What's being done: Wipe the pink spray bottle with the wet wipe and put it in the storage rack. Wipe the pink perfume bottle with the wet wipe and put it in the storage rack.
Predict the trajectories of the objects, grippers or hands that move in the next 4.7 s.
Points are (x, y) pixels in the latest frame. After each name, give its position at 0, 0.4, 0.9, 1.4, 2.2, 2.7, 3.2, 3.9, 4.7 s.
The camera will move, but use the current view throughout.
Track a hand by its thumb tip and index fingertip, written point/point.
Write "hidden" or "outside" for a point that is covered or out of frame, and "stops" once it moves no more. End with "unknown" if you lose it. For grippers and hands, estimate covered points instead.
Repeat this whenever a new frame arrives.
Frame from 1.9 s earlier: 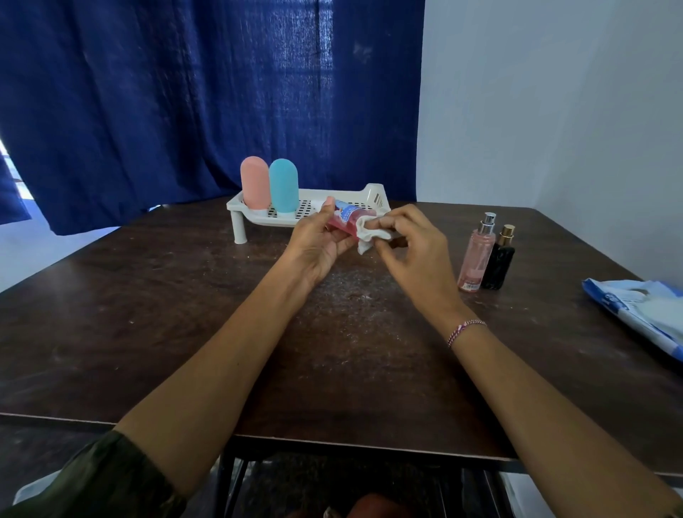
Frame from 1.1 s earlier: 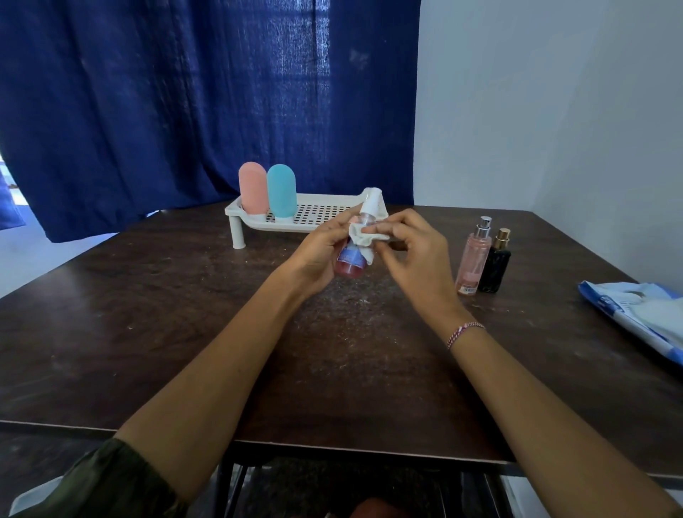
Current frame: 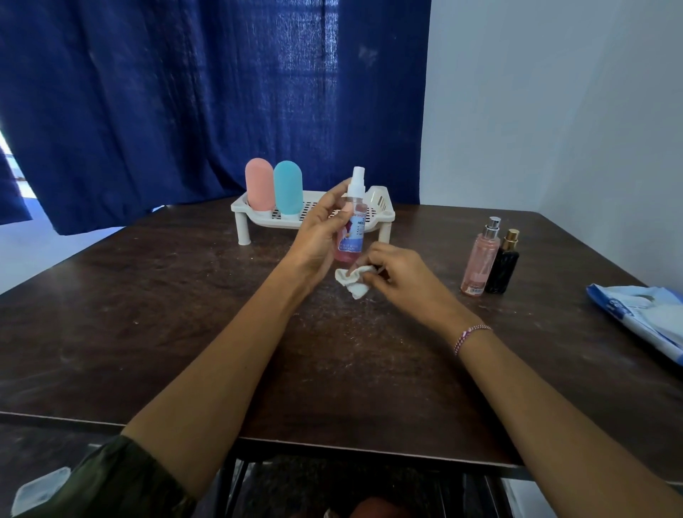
pink spray bottle with white nozzle: (352, 219) (351, 217) (358, 217) (331, 182) (318, 193) stops
white wet wipe: (354, 280) (351, 299) (355, 303) stops
left hand: (352, 210)/(356, 183) (353, 209)/(351, 179) (353, 209)/(350, 184) (311, 189)/(314, 177) (304, 198)/(303, 192) (305, 201)/(304, 195) (306, 202)/(303, 191) (370, 213)/(368, 195) (481, 231)/(486, 216)
right hand: (357, 278)/(353, 270) (344, 297)/(357, 280) (353, 231)/(367, 209) (323, 189)/(340, 180) (313, 199)/(327, 190) (317, 203)/(327, 191) (320, 201)/(330, 187) (399, 183)/(405, 199) (503, 219)/(496, 212)

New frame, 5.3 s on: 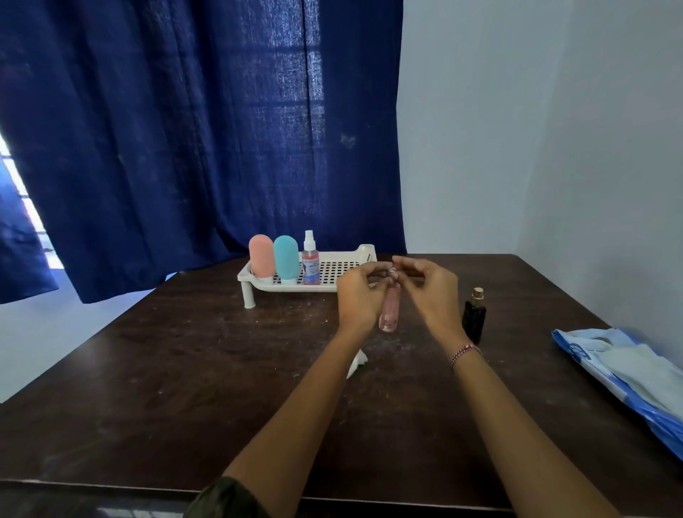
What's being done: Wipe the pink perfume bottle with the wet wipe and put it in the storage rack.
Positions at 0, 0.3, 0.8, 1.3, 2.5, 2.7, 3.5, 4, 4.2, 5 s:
white wet wipe: (356, 362) (356, 362) (356, 362) (347, 348) (348, 305) (347, 299) (349, 311) (350, 325) (353, 308) (355, 316)
pink perfume bottle with silver top: (391, 303) (358, 303) (347, 309) (345, 308) (352, 317) (352, 317) (354, 319) (354, 313) (359, 322) (362, 322)
left hand: (388, 278)/(388, 264) (357, 282)/(355, 267) (347, 284)/(348, 269) (341, 282)/(344, 270) (344, 284)/(348, 274) (344, 286)/(350, 274) (349, 284)/(352, 274) (346, 285)/(349, 275) (351, 287)/(353, 277) (358, 288)/(359, 277)
right hand: (396, 274)/(396, 258) (362, 285)/(361, 268) (350, 317)/(351, 309) (350, 343)/(347, 332) (352, 314)/(348, 297) (351, 307)/(349, 292) (352, 322)/(349, 308) (350, 329)/(349, 316) (356, 316)/(353, 302) (357, 320)/(356, 308)

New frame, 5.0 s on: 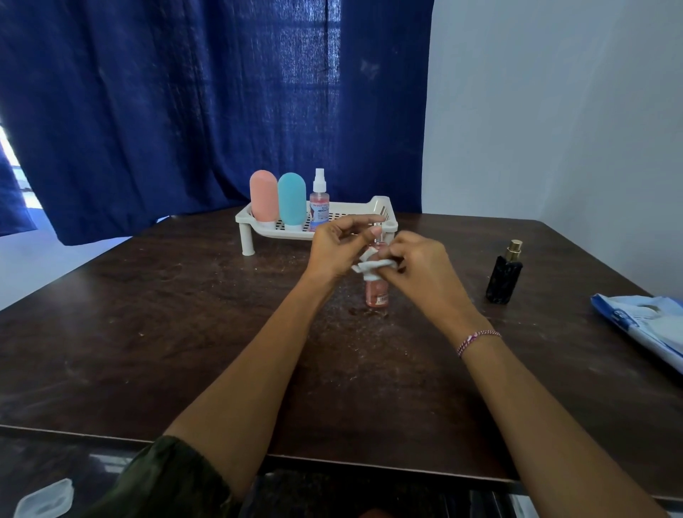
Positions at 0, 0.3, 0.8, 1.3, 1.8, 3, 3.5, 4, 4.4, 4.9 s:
white wet wipe: (371, 264) (375, 251) (373, 278) (386, 250) (380, 249) (363, 299) (367, 259) (362, 290) (373, 251) (372, 263)
pink perfume bottle with silver top: (377, 272) (378, 271) (376, 265) (378, 271) (375, 272) (360, 262) (366, 273) (364, 262) (370, 273) (368, 273)
left hand: (377, 231)/(378, 219) (378, 233)/(383, 219) (377, 232)/(381, 220) (381, 233)/(386, 221) (378, 234)/(387, 222) (359, 227)/(365, 216) (372, 231)/(381, 220) (365, 229)/(374, 219) (376, 234)/(386, 222) (368, 230)/(378, 219)
right hand: (374, 267)/(373, 253) (376, 257)/(381, 244) (376, 278)/(373, 265) (395, 250)/(390, 234) (384, 254)/(381, 236) (365, 295)/(360, 282) (372, 264)/(370, 246) (367, 287)/(362, 275) (378, 254)/(378, 235) (373, 268)/(372, 253)

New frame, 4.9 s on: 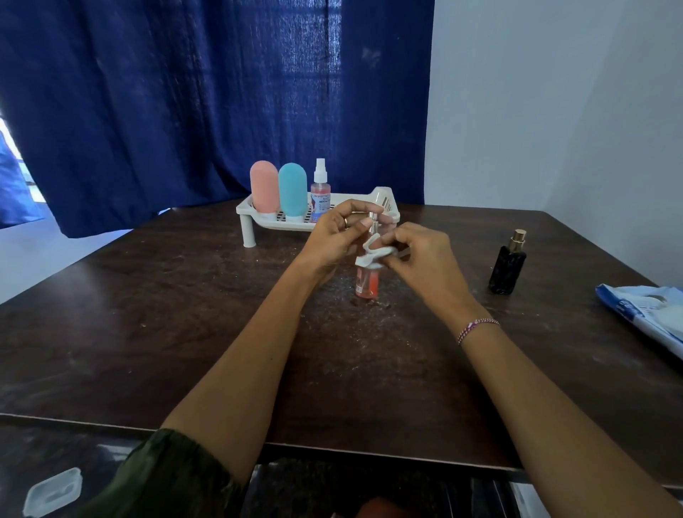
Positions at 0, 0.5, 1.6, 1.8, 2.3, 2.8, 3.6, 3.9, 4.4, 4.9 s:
white wet wipe: (374, 254) (368, 277) (366, 252) (370, 241) (375, 240) (368, 250) (370, 243) (369, 241) (358, 291) (369, 241)
left hand: (369, 220)/(379, 209) (365, 219)/(377, 209) (371, 219)/(375, 206) (372, 220)/(377, 208) (369, 220)/(376, 208) (366, 219)/(370, 205) (363, 216)/(367, 206) (366, 217)/(369, 209) (358, 215)/(360, 208) (367, 218)/(372, 209)
right hand: (374, 259)/(374, 244) (371, 275)/(366, 261) (371, 257)/(367, 237) (376, 247)/(374, 225) (376, 244)/(378, 233) (370, 251)/(372, 237) (376, 249)/(377, 230) (374, 248)/(375, 231) (361, 287)/(354, 273) (372, 250)/(374, 231)

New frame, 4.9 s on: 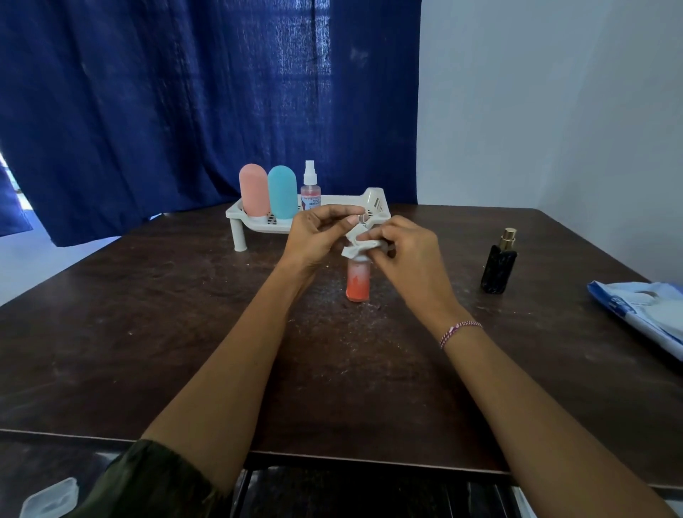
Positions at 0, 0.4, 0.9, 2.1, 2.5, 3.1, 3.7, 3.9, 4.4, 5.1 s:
white wet wipe: (359, 242) (366, 244) (359, 245) (356, 254) (358, 298) (361, 243) (352, 287) (356, 250) (368, 240) (352, 297)
right hand: (361, 251)/(363, 232) (371, 250)/(370, 232) (365, 251)/(364, 235) (360, 259)/(355, 242) (361, 294)/(353, 282) (367, 251)/(364, 234) (355, 283)/(349, 268) (360, 256)/(355, 236) (370, 244)/(370, 228) (354, 291)/(347, 278)

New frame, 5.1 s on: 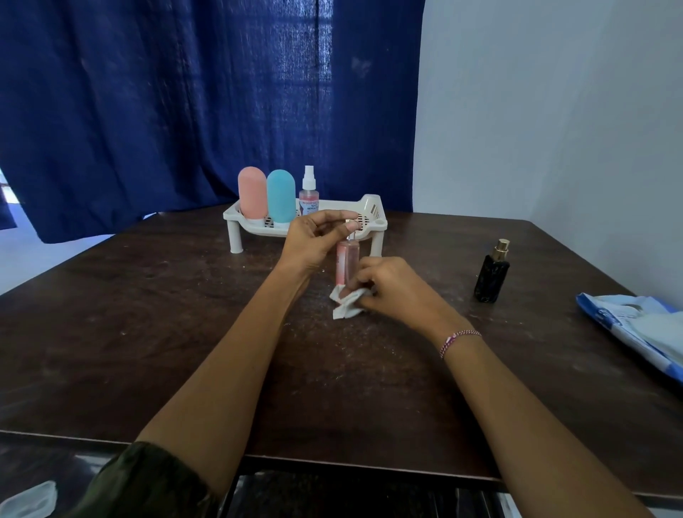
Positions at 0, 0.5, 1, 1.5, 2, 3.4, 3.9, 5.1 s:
white wet wipe: (348, 302) (358, 264) (354, 272) (357, 275) (355, 281) (409, 227) (385, 247) (386, 250)
pink perfume bottle with silver top: (347, 263) (358, 268) (354, 267) (355, 268) (357, 259) (369, 259) (360, 266) (357, 264)
left hand: (355, 226)/(357, 215) (360, 227)/(367, 217) (356, 225)/(362, 216) (350, 226)/(356, 218) (361, 245)/(361, 229) (368, 256)/(383, 240) (363, 260)/(376, 245) (364, 261)/(374, 244)
right hand: (350, 296)/(343, 283) (360, 268)/(358, 252) (359, 271)/(355, 255) (359, 279)/(352, 260) (359, 280)/(353, 264) (415, 224)/(416, 223) (396, 249)/(387, 229) (389, 253)/(382, 229)

